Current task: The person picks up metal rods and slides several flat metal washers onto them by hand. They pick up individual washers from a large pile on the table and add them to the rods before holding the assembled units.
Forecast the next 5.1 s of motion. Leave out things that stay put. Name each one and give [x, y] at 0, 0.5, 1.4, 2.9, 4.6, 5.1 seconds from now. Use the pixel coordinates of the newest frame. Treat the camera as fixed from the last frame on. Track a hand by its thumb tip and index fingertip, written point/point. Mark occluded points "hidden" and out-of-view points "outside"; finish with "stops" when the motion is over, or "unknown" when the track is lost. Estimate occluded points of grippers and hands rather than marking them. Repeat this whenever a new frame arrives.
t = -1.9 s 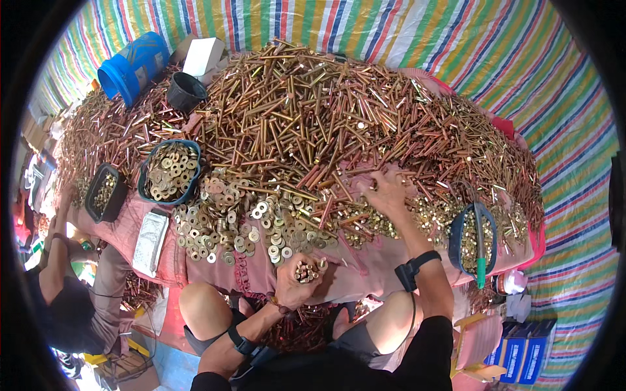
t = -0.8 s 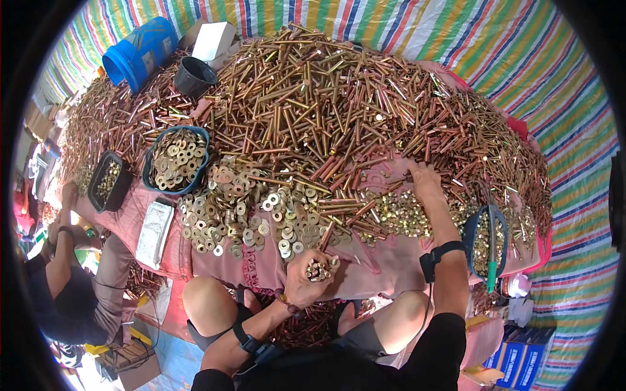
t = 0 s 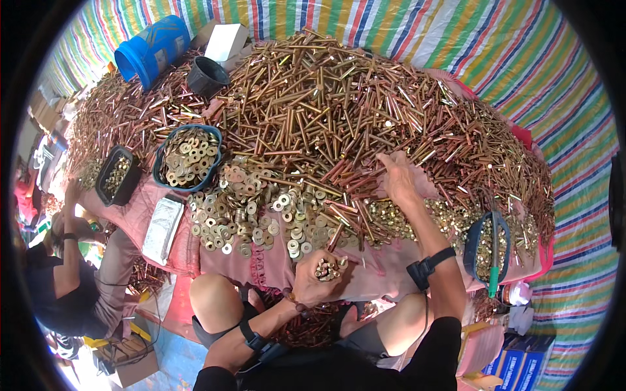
small handful of metal rods: hidden hidden [371, 245] [354, 261] [357, 258] [356, 255]
right hand: [390, 176]/[376, 157] [383, 182]/[373, 170] [370, 247]/[368, 244] [345, 266]/[354, 236] [359, 262]/[352, 248] [355, 264]/[350, 252]

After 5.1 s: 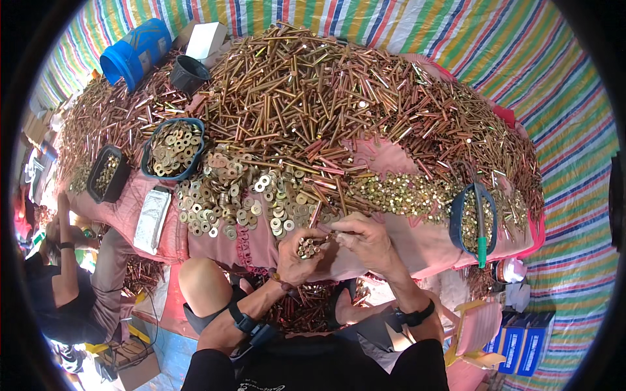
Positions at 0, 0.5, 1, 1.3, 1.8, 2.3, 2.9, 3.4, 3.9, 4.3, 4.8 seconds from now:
bundle of metal rods: [308, 248] [308, 249] [309, 248] [307, 248] [304, 250] [307, 250] [302, 248] [292, 242] [301, 247] [294, 242] [295, 243]
small handful of metal rods: [340, 230] [340, 231] [343, 236] [338, 237] [335, 245] [341, 234] [341, 229] [361, 231] [346, 220] [328, 229] [326, 229]
right hand: [340, 238]/[334, 226] [338, 236]/[334, 223] [334, 238]/[337, 229] [335, 242]/[337, 229] [325, 249]/[325, 238] [327, 237]/[331, 229] [331, 232]/[335, 227] [355, 234]/[364, 223] [339, 219]/[342, 219] [323, 238]/[332, 230] [324, 235]/[331, 228]

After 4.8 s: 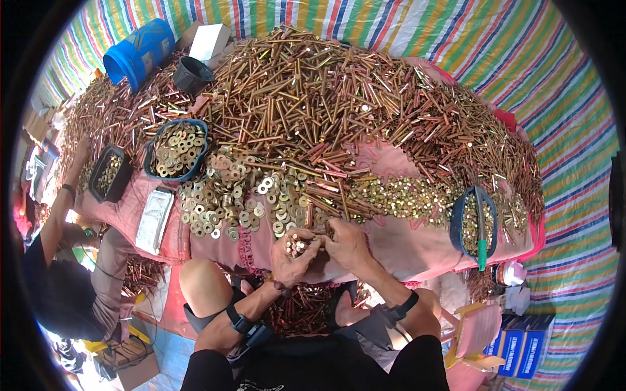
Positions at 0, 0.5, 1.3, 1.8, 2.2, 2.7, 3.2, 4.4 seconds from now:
bundle of metal rods: [296, 245] [301, 247] [324, 257] [303, 249] [301, 245] [309, 248] [316, 249] [318, 249]
small handful of metal rods: [327, 232] [329, 234] [339, 228] [335, 231] [336, 235] [329, 239] [336, 233] [341, 230]
left hand: [318, 245]/[313, 238] [320, 246]/[317, 239] [333, 263]/[334, 247] [322, 250]/[321, 241] [322, 248]/[319, 239] [325, 251]/[324, 243] [329, 256]/[329, 241] [330, 258]/[331, 243]
right hand: [325, 237]/[332, 230] [324, 239]/[333, 234] [330, 232]/[333, 216] [331, 240]/[338, 236] [335, 244]/[336, 235] [337, 247]/[333, 231] [343, 239]/[340, 225] [334, 236]/[333, 224]

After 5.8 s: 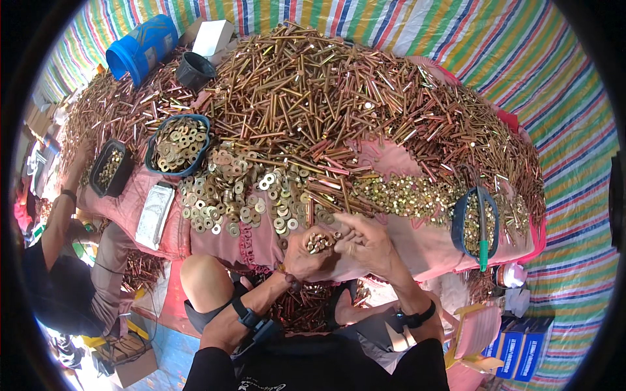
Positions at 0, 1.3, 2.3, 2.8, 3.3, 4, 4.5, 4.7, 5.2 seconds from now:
bundle of metal rods: [318, 242] [296, 234] [292, 229] [300, 234] [300, 235] [296, 238] [301, 236] stops
copper-colored metal rod: [310, 211] [310, 211] [318, 208] [332, 207] [326, 215] hidden hidden hidden hidden
left hand: [330, 250]/[330, 241] [309, 221]/[302, 221] [296, 218]/[289, 215] [315, 232]/[308, 225] [318, 234]/[310, 228] [314, 237]/[307, 232] [316, 235]/[308, 223] stops
right hand: [335, 246]/[339, 235] [329, 248]/[338, 250] [328, 226]/[314, 216] [334, 210]/[339, 196] [328, 220]/[336, 192] [317, 235]/[316, 223] [352, 218]/[360, 217] [364, 207]/[370, 205] [357, 216]/[360, 209]

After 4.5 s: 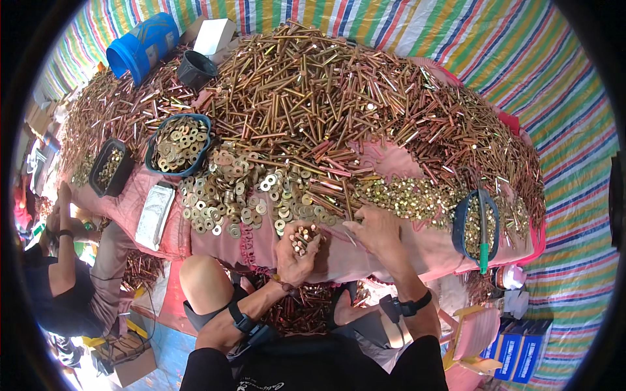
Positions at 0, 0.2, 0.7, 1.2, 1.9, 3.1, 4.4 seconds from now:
left hand: [317, 238]/[309, 226] [318, 239]/[311, 224] [320, 236]/[312, 228] [322, 238]/[314, 231] [324, 238]/[318, 230] [326, 242]/[319, 235] [324, 247]/[316, 237]
right hand: [353, 220]/[360, 219] [365, 209]/[371, 208] [358, 218]/[360, 211] [354, 222]/[360, 220] [336, 232]/[333, 224] [327, 242]/[331, 228] [341, 236]/[345, 235]

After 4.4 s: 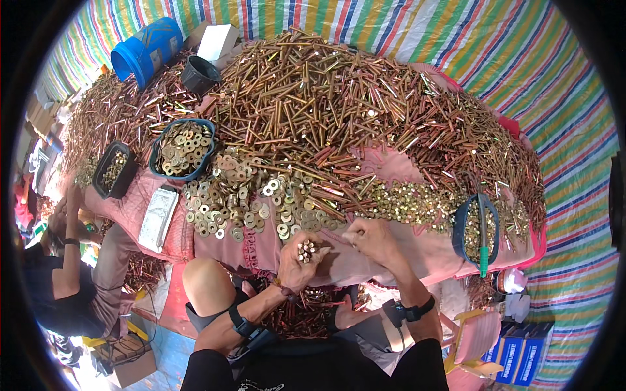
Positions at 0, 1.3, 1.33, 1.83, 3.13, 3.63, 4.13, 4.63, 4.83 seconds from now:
shiny metal rod: hidden [320, 211] [321, 211] [318, 232] hidden hidden hidden hidden hidden
right hand: [341, 240]/[346, 239] [330, 220]/[334, 213] [331, 218]/[335, 211] [331, 238]/[335, 231] [345, 225]/[350, 220] [346, 225]/[349, 220] [341, 229]/[342, 232] [363, 231]/[372, 227] [362, 236]/[372, 234]

